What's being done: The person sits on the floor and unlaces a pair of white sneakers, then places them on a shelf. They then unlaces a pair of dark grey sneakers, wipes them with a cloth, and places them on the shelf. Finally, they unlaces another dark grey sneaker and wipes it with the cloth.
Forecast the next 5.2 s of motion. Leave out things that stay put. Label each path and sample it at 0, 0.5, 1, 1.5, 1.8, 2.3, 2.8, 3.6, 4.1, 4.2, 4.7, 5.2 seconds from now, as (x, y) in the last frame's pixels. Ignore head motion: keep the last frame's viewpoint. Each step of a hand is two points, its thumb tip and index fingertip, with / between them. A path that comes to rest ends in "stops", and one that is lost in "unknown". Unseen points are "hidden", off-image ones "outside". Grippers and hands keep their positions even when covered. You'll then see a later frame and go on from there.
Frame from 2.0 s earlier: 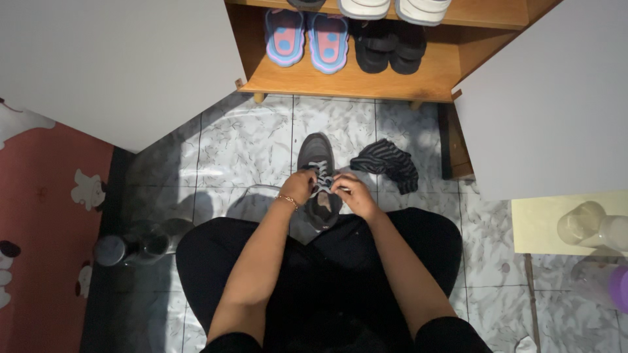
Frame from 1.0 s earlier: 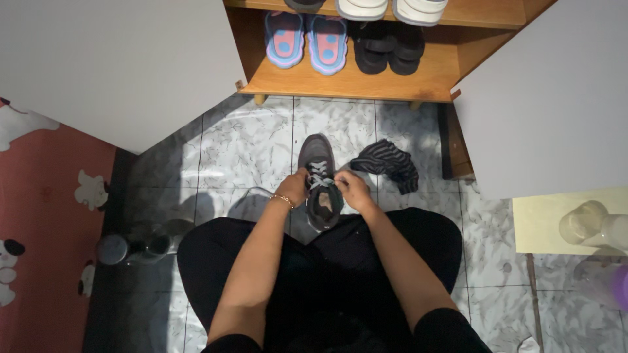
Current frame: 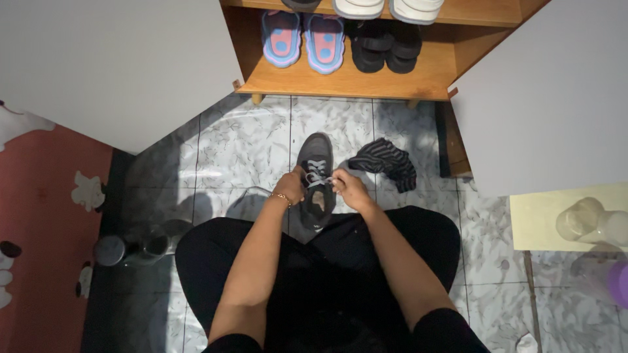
left hand: (301, 190)/(301, 177) (304, 186)/(299, 174) (292, 180)/(294, 177) (295, 186)/(295, 180) (309, 189)/(308, 185) (304, 185)/(297, 187) (320, 172)/(322, 169) (325, 172)/(327, 166) (327, 172)/(328, 165) (328, 173)/(330, 168) (323, 166)/(323, 168) (323, 169)/(322, 163)
right hand: (334, 182)/(334, 179) (331, 189)/(332, 184) (365, 174)/(365, 173) (351, 187)/(351, 175) (335, 189)/(334, 185) (339, 191)/(339, 194) (338, 177)/(335, 173) (335, 173)/(334, 170) (332, 173)/(333, 170) (332, 173)/(333, 169) (327, 173)/(331, 166) (329, 176)/(326, 174)

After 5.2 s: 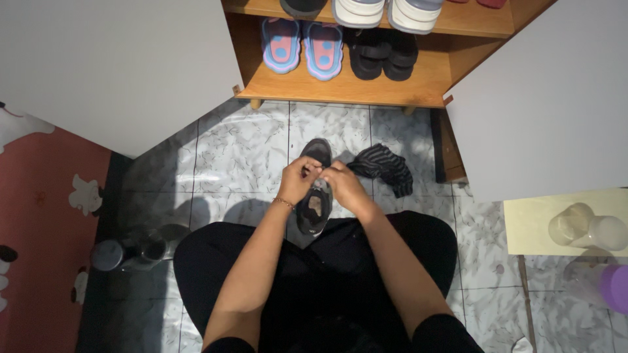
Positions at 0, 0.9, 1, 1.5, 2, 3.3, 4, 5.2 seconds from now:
dark grey sneaker with grey laces: (315, 188) (315, 187) (315, 187) (313, 185) (314, 186) (316, 134) (330, 135) (331, 156)
dark striped cloth: (386, 167) (386, 167) (386, 167) (386, 167) (386, 167) (376, 160) (349, 150) (361, 142)
left hand: (319, 171)/(318, 166) (320, 182)/(315, 178) (317, 181)/(314, 177) (284, 182)/(274, 181) (284, 183)/(273, 184) (319, 173)/(295, 150) (319, 174)/(298, 143) (319, 180)/(307, 148)
right hand: (325, 179)/(322, 176) (327, 173)/(321, 173) (329, 172)/(324, 174) (355, 178)/(350, 180) (354, 179)/(350, 181) (370, 173)/(379, 143) (355, 165)/(343, 142) (343, 143)/(327, 136)

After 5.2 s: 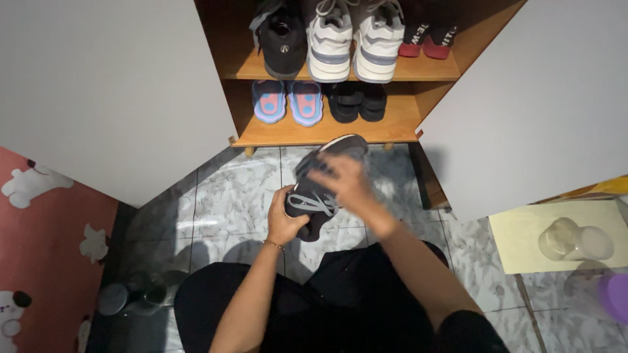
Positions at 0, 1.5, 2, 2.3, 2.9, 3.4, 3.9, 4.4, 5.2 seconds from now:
dark grey sneaker with grey laces: (316, 191) (295, 172) (276, 166) (285, 166) (279, 169) (289, 167) (291, 182) (279, 178) (284, 172)
dark striped cloth: (319, 167) (341, 156) (335, 206) (296, 196) (300, 215) (318, 215) (333, 202) (340, 204) (308, 230)
left hand: (307, 214)/(293, 187) (274, 201)/(293, 197) (265, 193)/(282, 188) (272, 193)/(289, 192) (268, 193)/(283, 190) (281, 193)/(280, 184) (278, 190)/(298, 189) (274, 190)/(273, 184) (281, 192)/(263, 178)
right hand: (322, 177)/(307, 172) (351, 169)/(342, 146) (340, 207)/(323, 198) (313, 219)/(291, 204) (305, 234)/(299, 222) (315, 205)/(318, 189) (337, 194)/(341, 183) (337, 217)/(351, 190) (313, 248)/(300, 234)

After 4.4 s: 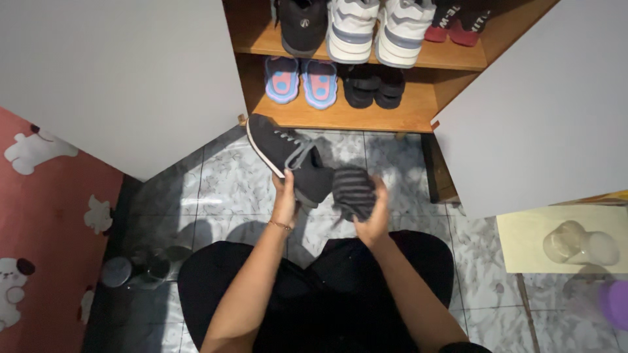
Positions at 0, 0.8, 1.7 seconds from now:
dark grey sneaker with grey laces: (290, 160) (297, 155) (316, 153)
dark striped cloth: (353, 192) (317, 216) (349, 171)
left hand: (285, 172)/(284, 166) (292, 176)/(275, 159) (308, 178)/(293, 155)
right hand: (349, 205)/(366, 179) (322, 235)/(309, 220) (358, 181)/(355, 156)

